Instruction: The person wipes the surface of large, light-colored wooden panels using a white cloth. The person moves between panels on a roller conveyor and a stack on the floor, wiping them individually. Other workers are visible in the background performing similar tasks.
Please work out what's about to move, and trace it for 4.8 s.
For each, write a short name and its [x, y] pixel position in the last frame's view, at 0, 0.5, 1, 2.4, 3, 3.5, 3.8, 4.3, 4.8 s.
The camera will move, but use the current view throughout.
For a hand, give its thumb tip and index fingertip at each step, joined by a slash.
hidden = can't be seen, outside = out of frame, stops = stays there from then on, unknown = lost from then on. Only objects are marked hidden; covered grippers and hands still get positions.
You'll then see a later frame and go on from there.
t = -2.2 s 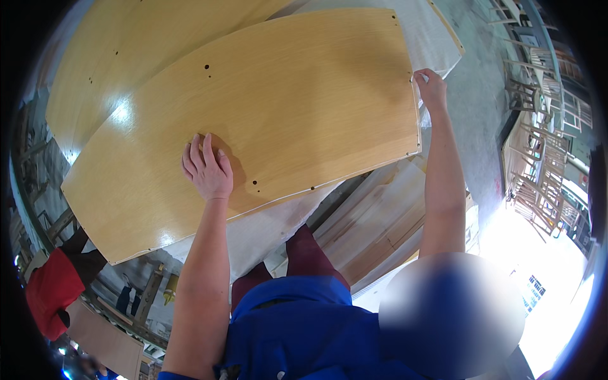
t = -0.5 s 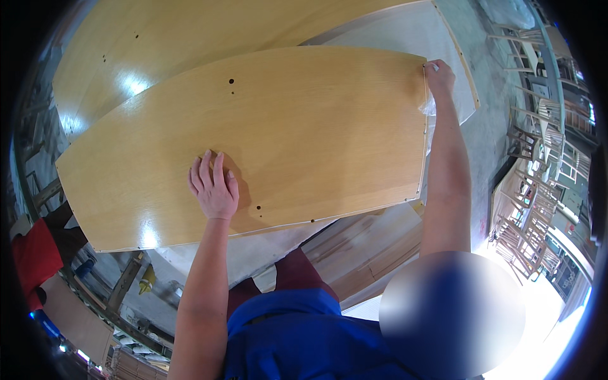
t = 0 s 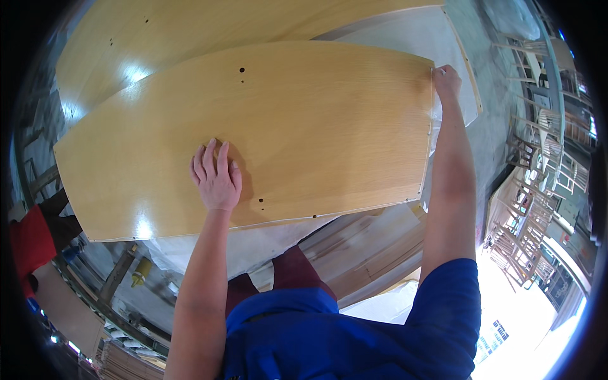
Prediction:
crumpled, nearly empty plastic glue bag: [436, 106] [385, 169] [211, 269] hidden hidden hidden hidden hidden hidden
left hand: [232, 163]/[225, 143] [241, 155]/[231, 138] [224, 282]/[233, 272] [176, 337]/[177, 332] [213, 359]/[220, 355] [213, 366]/[212, 363] [216, 367]/[212, 365] [210, 344]/[213, 343] [193, 317]/[192, 315]
right hand: [437, 66]/[440, 67] [390, 140]/[386, 140] [195, 263]/[187, 235] [130, 274]/[132, 269] [183, 339]/[184, 334] [211, 364]/[213, 362] [213, 366]/[214, 366] [186, 306]/[184, 304] [177, 282]/[177, 282]

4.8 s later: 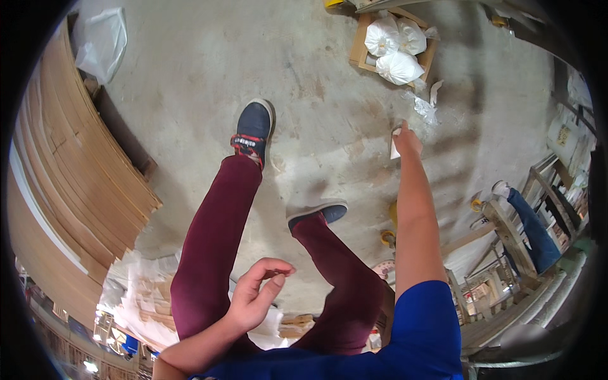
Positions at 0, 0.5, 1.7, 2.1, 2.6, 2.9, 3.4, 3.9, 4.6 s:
full white glue bag: [395, 145] [285, 223] outside outside outside outside stops
small knife with pale handle: hidden hidden hidden [502, 374] outside [502, 375] outside outside [511, 378]
left hand: [283, 277]/[291, 268] [241, 236]/[265, 228] outside outside outside [508, 376]/[490, 355] [520, 364]/[499, 341] [524, 368]/[499, 349] [523, 366]/[500, 347]
right hand: [399, 130]/[405, 124] [304, 234]/[308, 227] [527, 303]/[522, 290] outside/[503, 372] outside [496, 379]/[503, 373] unknown

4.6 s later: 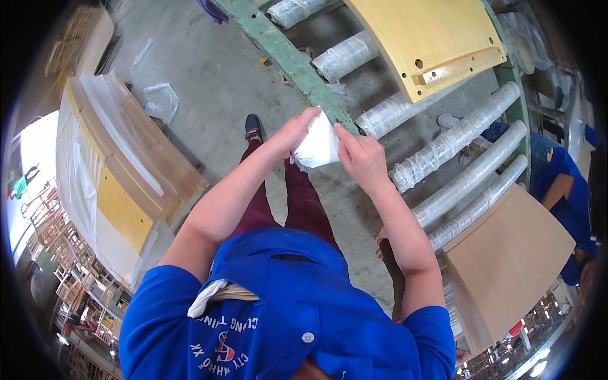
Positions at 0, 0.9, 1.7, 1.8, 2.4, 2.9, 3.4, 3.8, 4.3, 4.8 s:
full white glue bag: [318, 142] [299, 162] [274, 163] [282, 156] [294, 133] [292, 133] [291, 132] [293, 130] [247, 161] [189, 149]
small knife with pale handle: [333, 123] [369, 162] [354, 191] [356, 190] [341, 148] [325, 127] [326, 125] [330, 132] [313, 171] hidden
left hand: [318, 107]/[324, 123] [307, 140]/[317, 148] [298, 139]/[295, 155] [308, 132]/[303, 149] [324, 113]/[311, 124] [321, 112]/[311, 121] [321, 111]/[310, 122] [323, 112]/[310, 122] [257, 149]/[265, 147] [178, 136]/[195, 119]
right hand: [344, 146]/[338, 127] [354, 187]/[354, 176] [344, 209]/[348, 209] [343, 210]/[346, 208] [343, 164]/[346, 140] [337, 157]/[333, 132] [338, 156]/[332, 131] [340, 162]/[336, 138] [304, 176]/[303, 175] [315, 120]/[307, 114]

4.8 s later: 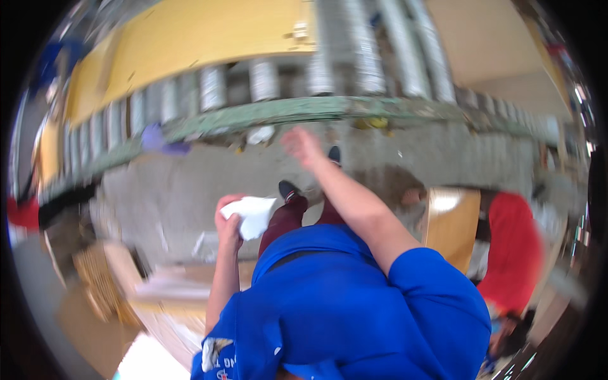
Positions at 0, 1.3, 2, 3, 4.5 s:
full white glue bag: [251, 215] [463, 271] [435, 327] [428, 343] [446, 329]
left hand: [236, 212]/[235, 198] [452, 223]/[456, 217] [470, 149]/[464, 154] [449, 222]/[440, 218] [431, 268]/[426, 262]
right hand: [292, 128]/[285, 131] [469, 279]/[475, 262] [435, 334]/[444, 327] [427, 352]/[431, 346] [448, 328]/[446, 331]

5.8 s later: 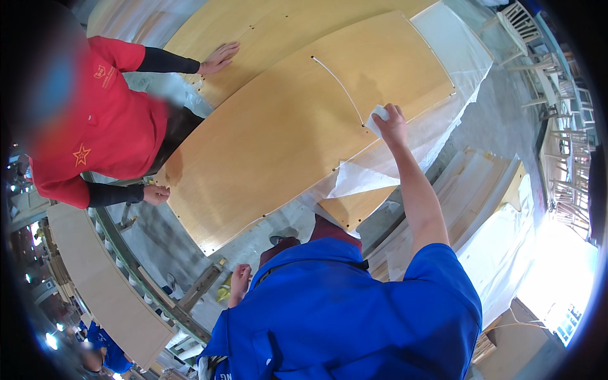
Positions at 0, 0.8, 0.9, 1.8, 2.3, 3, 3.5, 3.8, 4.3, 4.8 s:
full white glue bag: [377, 120] [393, 137] [396, 157] [230, 330] [221, 363] outside outside outside [209, 368] [206, 372]
yellow wooden panel with cross battens: hidden hidden hidden outside outside outside outside [268, 379] outside [264, 377]
left hand: [250, 264]/[250, 262] [261, 259]/[261, 257] [262, 261]/[261, 259] [326, 347]/[329, 342] [300, 357]/[303, 352] outside outside outside outside outside
right hand: [374, 115]/[383, 111] [389, 132]/[398, 127] [404, 148]/[400, 141] [215, 328]/[222, 335] [211, 362]/[219, 368] outside outside outside [203, 370]/[204, 365] [206, 374]/[201, 369]

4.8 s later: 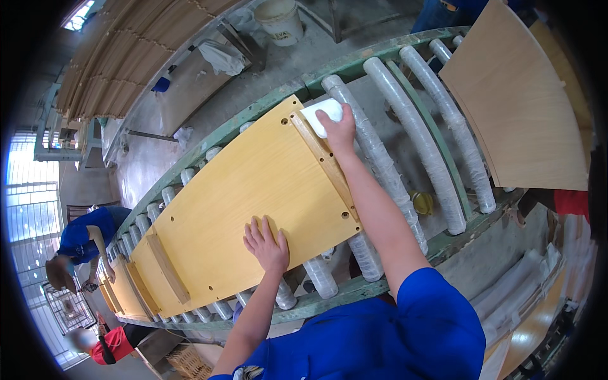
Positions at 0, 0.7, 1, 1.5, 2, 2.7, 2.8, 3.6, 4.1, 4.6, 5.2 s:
full white glue bag: [323, 116] [330, 160] [356, 200] [379, 205] [317, 101] [306, 104] [310, 109] [342, 152] [373, 189] [401, 206] [375, 241]
left hand: [280, 232]/[263, 217] [271, 235]/[256, 221] [271, 234]/[256, 220] [272, 232]/[256, 218] [279, 233]/[262, 219] [278, 233]/[261, 219] [279, 233]/[262, 219] [278, 231]/[262, 217] [281, 228]/[264, 214] [292, 221]/[275, 206] [286, 227]/[285, 219]
right hand: [317, 113]/[332, 103] [325, 160]/[334, 152] [352, 201]/[362, 195] [388, 196]/[386, 191] [308, 97]/[320, 84] [297, 102]/[311, 93] [301, 107]/[315, 98] [336, 151]/[349, 143] [368, 188]/[379, 178] [395, 207]/[405, 196] [391, 229]/[364, 213]

